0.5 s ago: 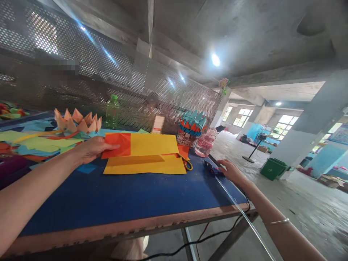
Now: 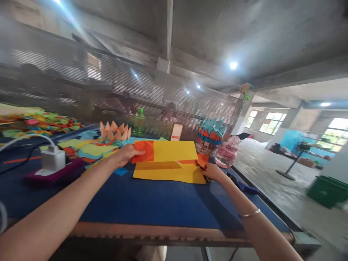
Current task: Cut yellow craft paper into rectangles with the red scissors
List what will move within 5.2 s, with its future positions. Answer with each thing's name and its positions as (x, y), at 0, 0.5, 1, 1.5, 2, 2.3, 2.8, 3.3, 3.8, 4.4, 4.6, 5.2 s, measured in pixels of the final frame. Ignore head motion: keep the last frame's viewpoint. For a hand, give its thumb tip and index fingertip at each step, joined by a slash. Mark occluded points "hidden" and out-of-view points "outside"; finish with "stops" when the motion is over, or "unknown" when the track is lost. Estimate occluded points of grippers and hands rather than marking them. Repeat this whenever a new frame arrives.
red and yellow scissors: (203, 171) (216, 155) (184, 169) (180, 170) (177, 174) stops
orange paper square: (144, 151) (147, 152) (145, 147) (147, 147) (151, 148) (153, 150) (154, 150) (155, 150) (155, 151) (155, 151) (155, 151) (158, 154)
long yellow paper strip: (174, 150) (178, 149) (176, 136) (175, 135) (180, 136) (184, 138) (186, 139) (186, 139) (187, 139) (187, 140) (187, 140) (191, 144)
left hand: (149, 154)/(145, 152) (151, 154)/(150, 151) (150, 147)/(149, 145) (151, 147)/(150, 146) (154, 148)/(154, 149) (157, 151)/(158, 149) (159, 151)/(159, 150) (158, 151)/(159, 149) (159, 151)/(159, 151) (159, 152)/(160, 150) (160, 152)/(160, 151) (162, 155)/(163, 153)
right hand: (203, 171)/(204, 171) (212, 158)/(216, 152) (178, 162)/(179, 168) (174, 161)/(172, 168) (171, 164)/(169, 174) (170, 167)/(173, 179) (170, 167)/(174, 178) (170, 167)/(174, 179) stops

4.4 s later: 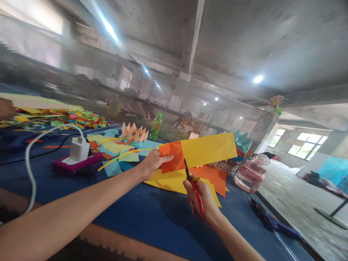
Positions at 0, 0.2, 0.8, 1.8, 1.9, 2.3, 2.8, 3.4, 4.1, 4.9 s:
red and yellow scissors: (192, 187) (192, 187) (194, 186) (195, 186) (195, 186) (195, 186) (197, 186) stops
orange paper square: (172, 156) (171, 156) (178, 160) (176, 163) (176, 164) (176, 165) (179, 166) hidden (183, 175) (185, 176)
long yellow paper strip: (208, 149) (208, 150) (214, 155) (206, 158) (204, 158) (193, 157) (172, 189) stops
left hand: (177, 158)/(177, 156) (177, 158)/(177, 158) (179, 162)/(179, 160) (182, 167)/(183, 163) (182, 167)/(183, 163) (182, 166)/(183, 163) (183, 169)/(184, 164) (183, 169)/(185, 165) (185, 174)/(188, 167) (185, 174)/(187, 171)

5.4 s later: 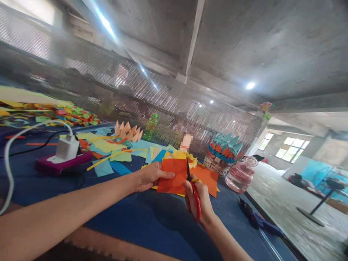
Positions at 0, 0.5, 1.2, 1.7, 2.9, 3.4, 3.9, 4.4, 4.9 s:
red and yellow scissors: (192, 186) (204, 184) (208, 193) (211, 199) stops
orange paper square: (172, 175) (170, 173) (166, 168) (177, 168) (97, 172) stops
long yellow paper strip: (163, 189) (163, 189) (163, 189) (163, 189) (158, 180) (184, 161) (199, 156) (207, 162) (206, 167)
small yellow paper rectangle: hidden hidden hidden (158, 150) hidden (158, 152) (158, 152) (166, 158) (166, 166)
left hand: (178, 176)/(179, 174) (175, 173)/(176, 171) (169, 168)/(166, 166) (161, 147)/(159, 149) unknown
right hand: (182, 180)/(185, 189) (194, 172)/(194, 178) (192, 175)/(189, 178) (182, 169)/(184, 179) (171, 173)/(175, 164) (195, 161)/(196, 161) (197, 160)/(200, 161) (185, 163)/(183, 160) (176, 170)/(177, 165)

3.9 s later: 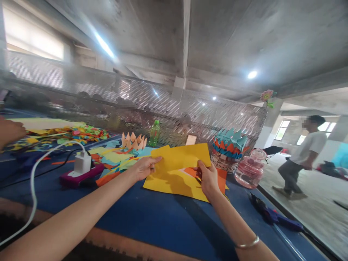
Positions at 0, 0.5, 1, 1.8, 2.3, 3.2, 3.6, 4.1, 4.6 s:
long yellow paper strip: (186, 157) (190, 162) (185, 166) (171, 160) (170, 159) (169, 161) (168, 161) stops
small yellow paper rectangle: (160, 157) (168, 162) (169, 169) (164, 164) stops
left hand: (164, 159)/(162, 158) (169, 162)/(167, 153) (171, 163)/(176, 161) (167, 158)/(172, 156) (167, 159)/(172, 157) (166, 157)/(173, 157) (166, 158)/(173, 159) (169, 163)/(174, 161) (170, 162)/(172, 160)
right hand: (198, 160)/(202, 161) (185, 164)/(185, 162) (178, 171)/(180, 167) (174, 174)/(176, 177) (175, 173)/(176, 177) (173, 177)/(174, 177) (173, 176)/(174, 177) (174, 173)/(175, 178) (175, 173)/(176, 176)

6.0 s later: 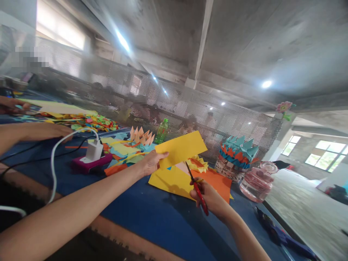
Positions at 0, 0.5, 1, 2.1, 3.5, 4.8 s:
long yellow paper strip: (185, 147) (192, 153) (194, 155) (194, 155) (198, 160) (202, 163)
small yellow paper rectangle: (166, 154) (172, 159) (173, 162) (173, 162) (176, 166) (178, 169)
left hand: (172, 154)/(173, 150) (178, 159)/(179, 156) (178, 161)/(180, 158) (178, 160)/(180, 158) (181, 165)/(183, 161) (184, 168)/(186, 164)
right hand: (187, 192)/(190, 186) (188, 183)/(189, 187) (187, 182)/(188, 186) (185, 182)/(186, 187) (185, 183)/(188, 189) (188, 182)/(192, 192)

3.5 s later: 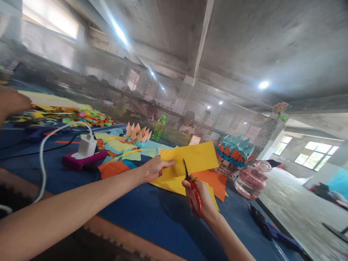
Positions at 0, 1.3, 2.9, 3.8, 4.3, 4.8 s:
red and yellow scissors: (191, 187) (193, 187) hidden (197, 188) (196, 186) (205, 183)
long yellow paper strip: (196, 158) (199, 161) (194, 162) hidden hidden (189, 190)
small yellow paper rectangle: (173, 164) (175, 166) (177, 171) (178, 176) (177, 177) (174, 168)
left hand: (178, 163)/(180, 159) (181, 166)/(183, 161) (183, 171)/(185, 166) (183, 175)/(184, 172) (183, 176)/(185, 173) (180, 169)/(180, 165)

